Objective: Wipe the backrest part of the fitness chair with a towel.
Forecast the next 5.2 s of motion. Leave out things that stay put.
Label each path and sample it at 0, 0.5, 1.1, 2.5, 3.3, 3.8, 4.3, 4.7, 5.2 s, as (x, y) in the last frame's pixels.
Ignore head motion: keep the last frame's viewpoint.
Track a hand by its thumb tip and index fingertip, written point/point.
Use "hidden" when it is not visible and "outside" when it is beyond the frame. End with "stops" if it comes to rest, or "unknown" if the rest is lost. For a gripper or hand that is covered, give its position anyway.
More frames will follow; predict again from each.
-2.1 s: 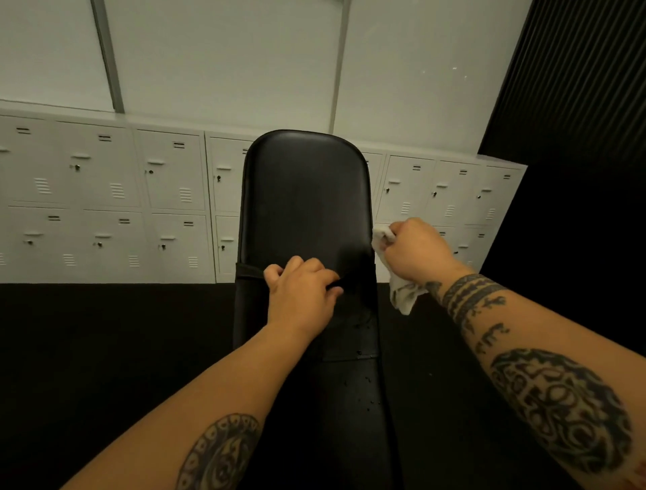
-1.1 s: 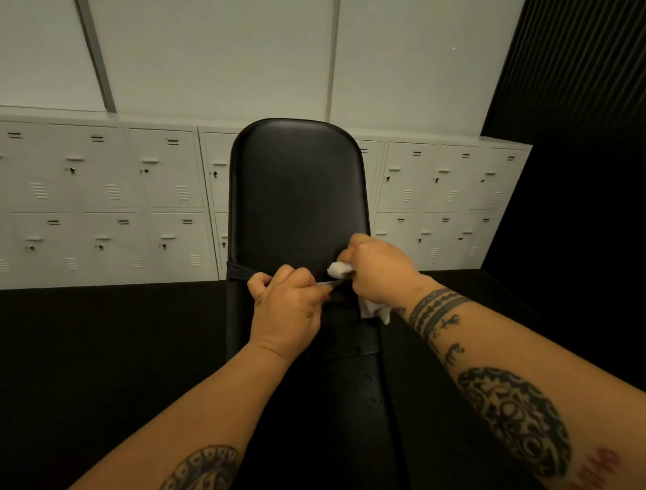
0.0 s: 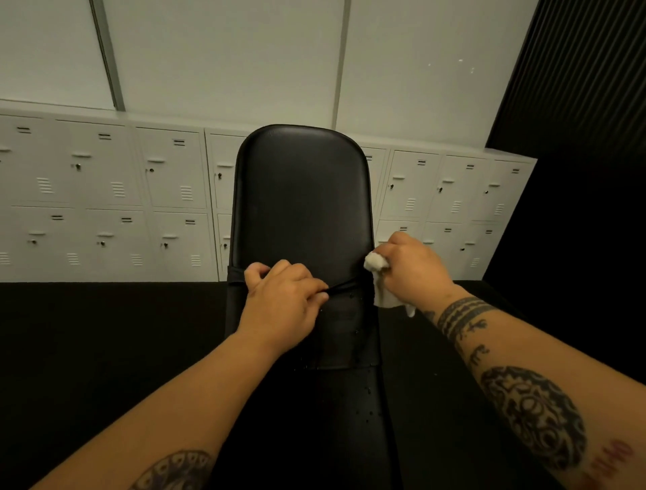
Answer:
small white towel: (384, 281) (336, 265) (299, 290) (311, 284) (356, 270) (362, 276) (369, 269) (372, 290) (372, 264)
left hand: (324, 293)/(326, 286) (287, 294)/(301, 282) (251, 298)/(266, 286) (281, 264)/(232, 218) (299, 271)/(230, 221) stops
right hand: (382, 267)/(369, 253) (350, 271)/(328, 255) (290, 282)/(291, 279) (318, 294)/(310, 269) (345, 272)/(352, 251) (368, 264)/(375, 257) (375, 257)/(376, 251) (376, 276)/(373, 283) (376, 245)/(373, 252)

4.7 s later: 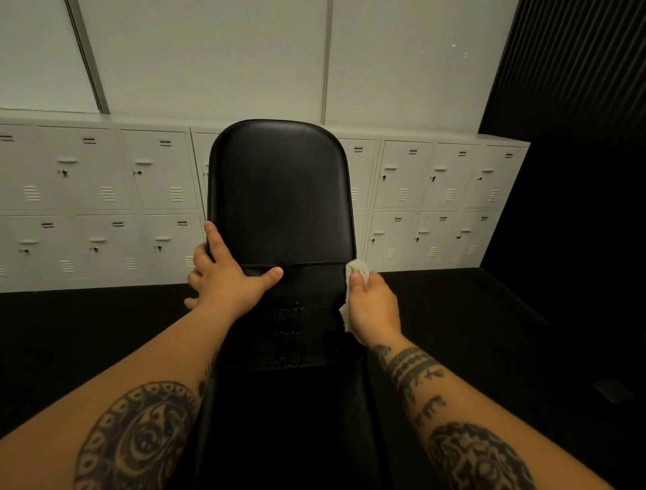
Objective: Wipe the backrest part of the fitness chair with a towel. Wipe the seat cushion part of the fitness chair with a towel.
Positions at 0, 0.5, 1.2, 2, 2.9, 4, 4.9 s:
small white towel: (354, 285) (353, 258) (367, 271) (194, 296) (210, 340) (213, 329) (318, 303)
left hand: (279, 270)/(206, 221) (280, 270)/(206, 220) (250, 262)/(196, 223) (190, 279)/(189, 271) (216, 328)/(207, 334) (215, 347)/(192, 327) (315, 280)/(296, 266)
right hand: (358, 270)/(356, 278) (355, 239)/(355, 246) (368, 258)/(363, 265) (348, 289)/(369, 279) (343, 292)/(358, 282) (296, 314)/(300, 302) (331, 274)/(334, 249)

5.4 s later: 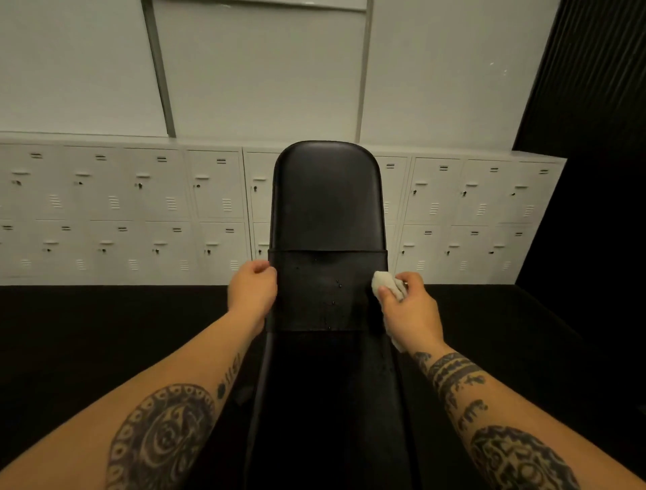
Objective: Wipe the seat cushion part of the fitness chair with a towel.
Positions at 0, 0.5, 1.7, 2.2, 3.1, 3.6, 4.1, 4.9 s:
small white towel: (388, 293) (374, 297) (328, 292) (305, 275) (304, 290) (359, 294) (352, 304) (372, 325)
left hand: (271, 267)/(268, 258) (281, 256)/(278, 266) (279, 257)/(279, 267) (278, 258)/(279, 265) (266, 268)/(278, 268) (290, 306)/(291, 267) (293, 310)/(292, 269) (294, 315)/(288, 285)
right hand: (385, 286)/(395, 277) (372, 300)/(373, 280) (324, 299)/(325, 282) (301, 282)/(303, 269) (304, 298)/(304, 283) (357, 296)/(359, 284) (352, 309)/(353, 293) (371, 328)/(374, 311)

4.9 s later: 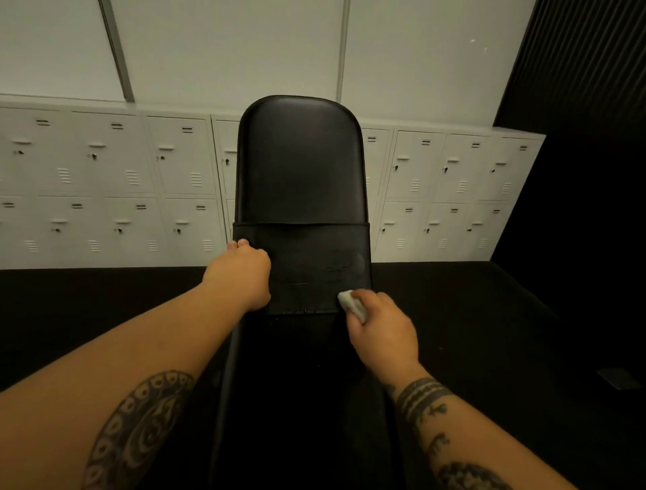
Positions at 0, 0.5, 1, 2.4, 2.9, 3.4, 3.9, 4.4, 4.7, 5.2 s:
small white towel: (352, 305) (362, 317) (350, 309) (209, 344) (226, 298) (265, 268) (285, 275) (277, 290) (318, 311) (352, 353)
left hand: (264, 297)/(258, 263) (268, 307)/(261, 249) (267, 305)/(260, 247) (205, 320)/(195, 308) (232, 294)/(224, 301) (271, 280)/(262, 260) (286, 284)/(281, 267) (272, 298)/(269, 279) (316, 320)/(318, 301) (351, 333)/(370, 334)
right hand: (351, 309)/(354, 291) (359, 320)/(364, 304) (348, 311)/(352, 299) (345, 311)/(348, 293) (356, 302)/(376, 284) (356, 301)/(376, 283) (357, 301)/(374, 286) (357, 302)/(375, 287) (356, 302)/(375, 289) (361, 331)/(361, 315)

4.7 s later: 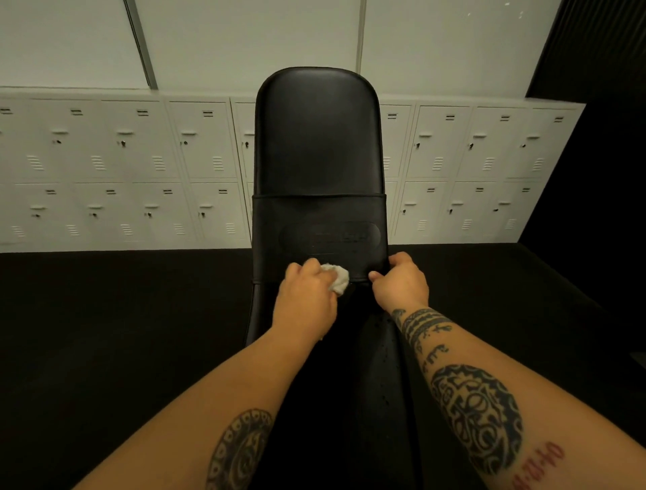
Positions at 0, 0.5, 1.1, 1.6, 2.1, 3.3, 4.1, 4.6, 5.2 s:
small white towel: (334, 280) (367, 317) (366, 316) (366, 316) (365, 306) (347, 273) (369, 304) (372, 276) (377, 288)
left hand: (332, 287)/(334, 270) (366, 297)/(384, 299) (344, 284)/(349, 260) (338, 284)/(345, 265) (340, 254)/(337, 249) (338, 247)/(338, 250) (361, 263)/(357, 259) (358, 243)/(357, 248) (358, 247)/(360, 249)
right hand: (372, 272)/(391, 260) (376, 296)/(376, 282) (357, 326)/(363, 305) (359, 322)/(365, 301) (353, 316)/(364, 290) (344, 281)/(351, 269) (367, 307)/(371, 291) (371, 285)/(376, 265) (379, 275)/(383, 272)

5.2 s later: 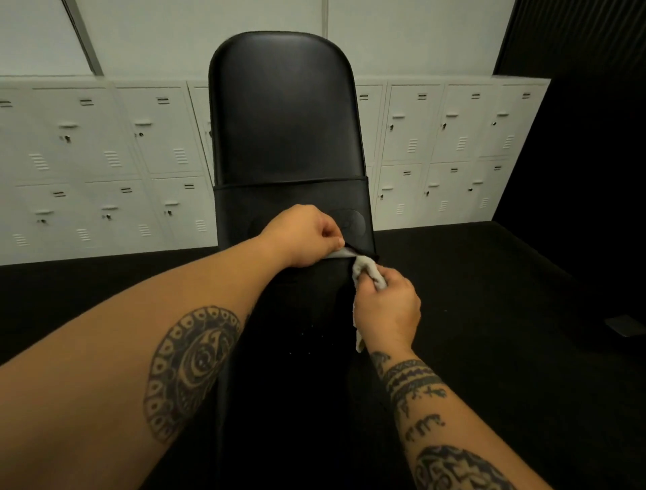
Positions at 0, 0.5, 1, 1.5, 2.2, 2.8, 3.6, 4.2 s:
small white towel: (365, 283) (320, 271) (305, 272) (303, 274) (273, 293) (258, 289) (331, 275) (241, 286)
left hand: (342, 238)/(343, 241) (275, 252)/(275, 249) (276, 251)/(273, 253) (275, 249)/(274, 254) (240, 288)/(244, 266) (235, 260)/(238, 257) (245, 269)/(237, 255) (222, 279)/(223, 262)
right hand: (367, 268)/(370, 264) (318, 263)/(329, 258) (304, 279)/(308, 263) (304, 279)/(307, 268) (275, 278)/(273, 272) (260, 302)/(259, 279) (328, 281)/(329, 265) (239, 307)/(239, 284)

